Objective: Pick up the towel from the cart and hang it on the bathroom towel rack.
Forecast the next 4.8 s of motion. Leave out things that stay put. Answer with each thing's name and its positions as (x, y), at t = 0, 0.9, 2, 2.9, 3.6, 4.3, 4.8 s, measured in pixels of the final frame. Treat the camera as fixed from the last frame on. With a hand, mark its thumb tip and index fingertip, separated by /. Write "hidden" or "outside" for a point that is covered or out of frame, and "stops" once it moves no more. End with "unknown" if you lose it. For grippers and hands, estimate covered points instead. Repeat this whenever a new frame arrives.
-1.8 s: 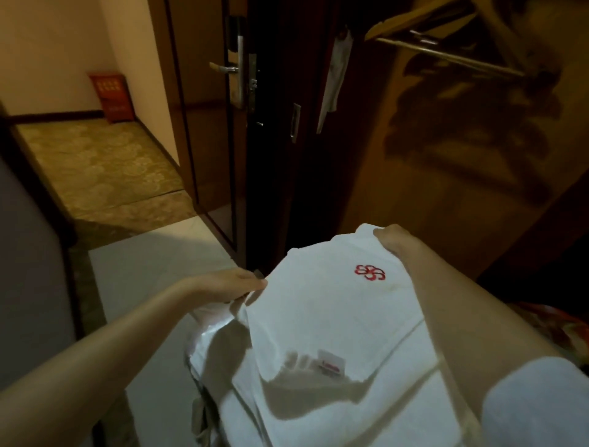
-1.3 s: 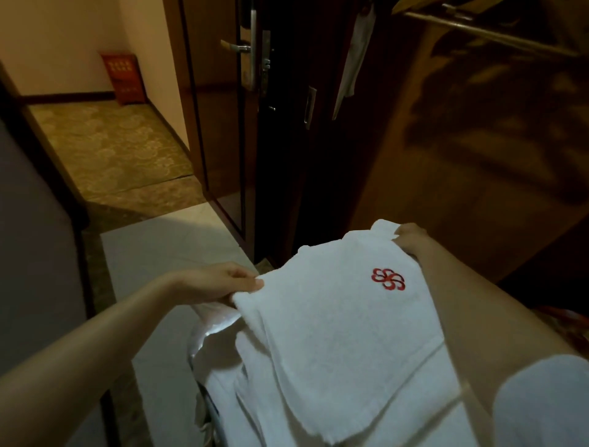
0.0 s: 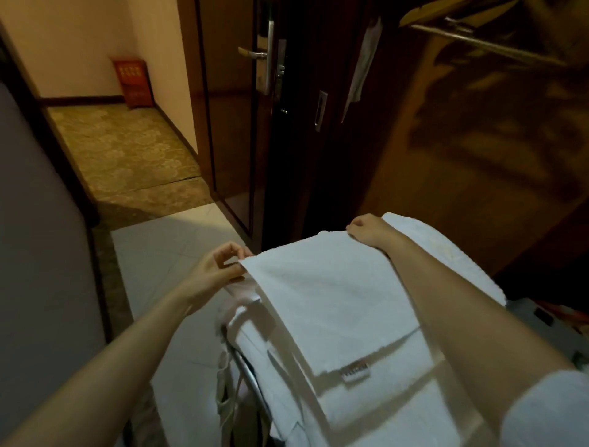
white towel with red flower logo: (336, 295) (367, 274) (383, 275) (362, 305) (379, 303) (390, 255) (310, 283)
left hand: (248, 267)/(246, 263) (403, 343)/(380, 313) (379, 334)/(377, 333) (382, 243)/(384, 255) (409, 218)/(394, 227) (411, 124)/(419, 131) outside/(218, 30)
right hand: (347, 226)/(350, 237) (456, 273)/(450, 281) (510, 258)/(503, 243) (492, 307)/(488, 320) (490, 271)/(484, 279) (536, 178)/(509, 182) (476, 82)/(423, 109)

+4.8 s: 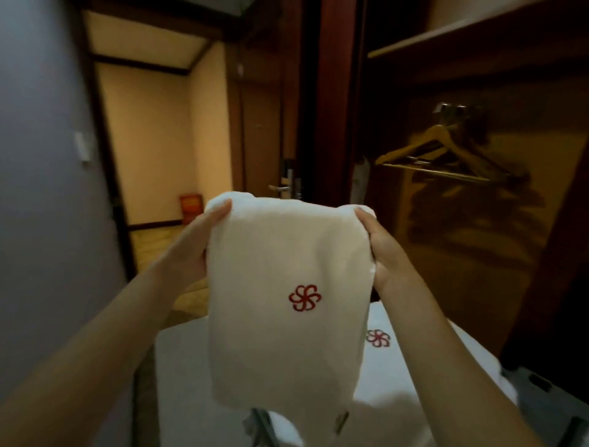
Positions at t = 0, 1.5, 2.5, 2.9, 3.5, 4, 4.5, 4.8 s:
white towel with red flower logo: (290, 304) hidden hidden outside outside outside outside outside

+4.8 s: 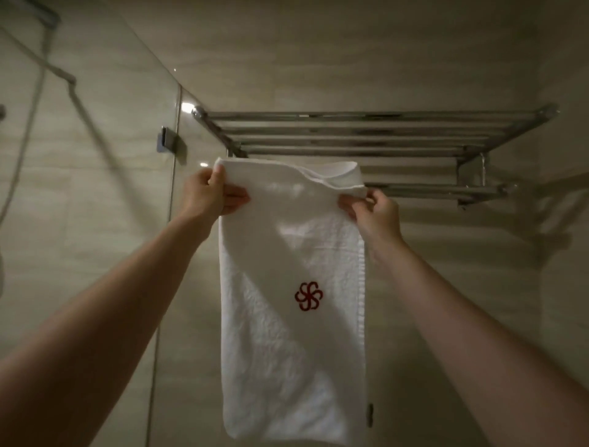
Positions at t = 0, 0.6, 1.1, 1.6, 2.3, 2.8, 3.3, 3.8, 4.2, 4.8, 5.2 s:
white towel with red flower logo: (293, 300) (303, 257) (297, 259) (302, 264) (295, 246) (290, 240) (293, 246) (282, 234) (282, 234) hidden hidden
left hand: (219, 160)/(233, 175) (291, 165)/(278, 172) (287, 158)/(276, 176) (261, 201)/(255, 209) (250, 162)/(246, 176) (241, 164)/(241, 173) (302, 190)/(300, 182) (337, 257)/(343, 269) (479, 442)/outside unknown
right hand: (348, 197)/(348, 196) (319, 170)/(326, 175) (316, 172)/(325, 175) (324, 168)/(332, 187) (349, 171)/(349, 161) (344, 169)/(347, 182) (350, 187)/(349, 178) (402, 221)/(404, 243) outside unknown

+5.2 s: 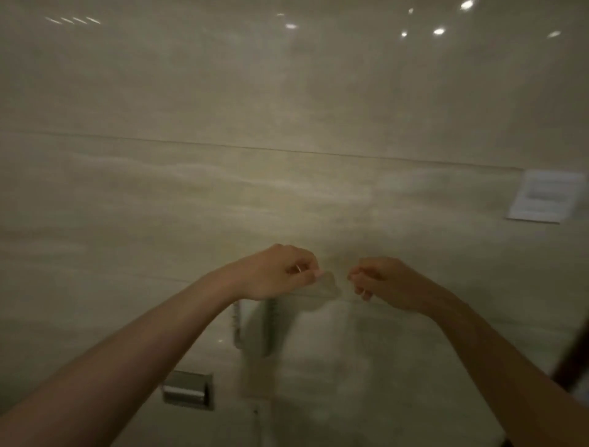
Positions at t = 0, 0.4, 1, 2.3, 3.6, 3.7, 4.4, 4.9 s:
white towel with red flower logo: hidden hidden hidden (450, 225) (450, 225) (451, 226) (431, 230) (435, 226)
left hand: (322, 269)/(319, 278) (557, 339)/(551, 348) outside outside (451, 217)/(438, 212) (446, 216)/(433, 210) (414, 209)/(402, 214) (416, 203)/(411, 210)
right hand: (353, 279)/(351, 287) outside/(578, 363) outside outside (469, 212)/(460, 211) (460, 212)/(453, 211) (438, 210)/(433, 206) (445, 206)/(443, 203)

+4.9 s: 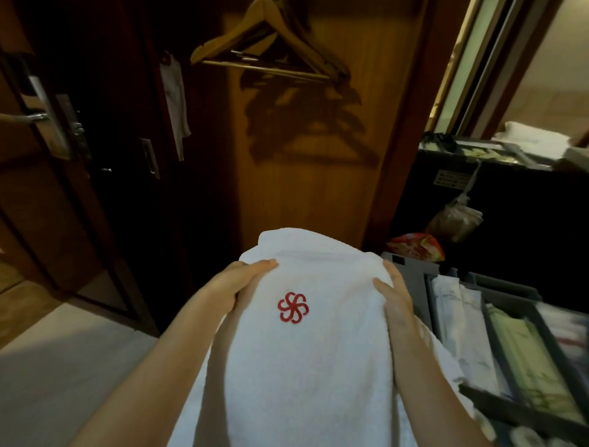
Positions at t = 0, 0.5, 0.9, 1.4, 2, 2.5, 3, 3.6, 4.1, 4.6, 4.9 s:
white towel with red flower logo: (308, 350) (305, 349) (283, 393) hidden hidden hidden hidden hidden hidden hidden hidden
left hand: (279, 263)/(271, 278) (259, 234)/(260, 244) (149, 265)/(170, 265) unknown
right hand: (372, 278)/(382, 261) (373, 250)/(357, 256) (330, 253)/(307, 265) outside unknown

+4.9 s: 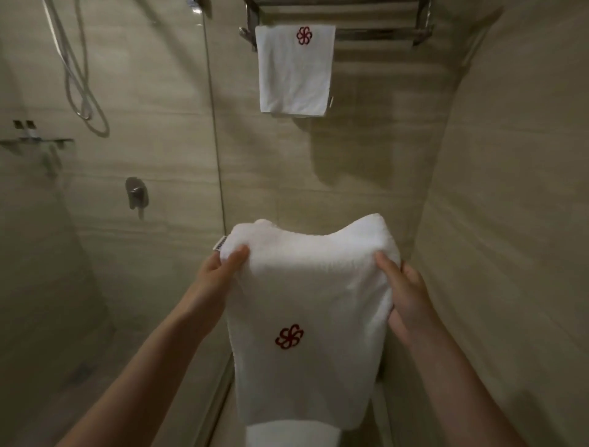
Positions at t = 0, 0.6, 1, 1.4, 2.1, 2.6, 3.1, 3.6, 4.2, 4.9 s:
white towel with red flower logo: (308, 327) (329, 226) (351, 211) (362, 165) (369, 99) (373, 81) (367, 93) (370, 94) (378, 94) (367, 91)
left hand: (248, 245)/(255, 242) (295, 167)/(304, 164) (312, 176)/(322, 176) (327, 115)/(326, 129) (348, 11)/(346, 20) outside (368, 14)/(362, 10) (359, 14)/(350, 27) (357, 14)/(354, 26) (370, 13)/(360, 29)
right hand: (372, 252)/(362, 253) (380, 171)/(374, 171) (380, 158)/(376, 159) (402, 128)/(399, 126) (414, 36)/(417, 40) outside/(419, 0) (401, 20)/(408, 7) (401, 12)/(408, 19) (401, 16)/(407, 18) (389, 16)/(397, 39)

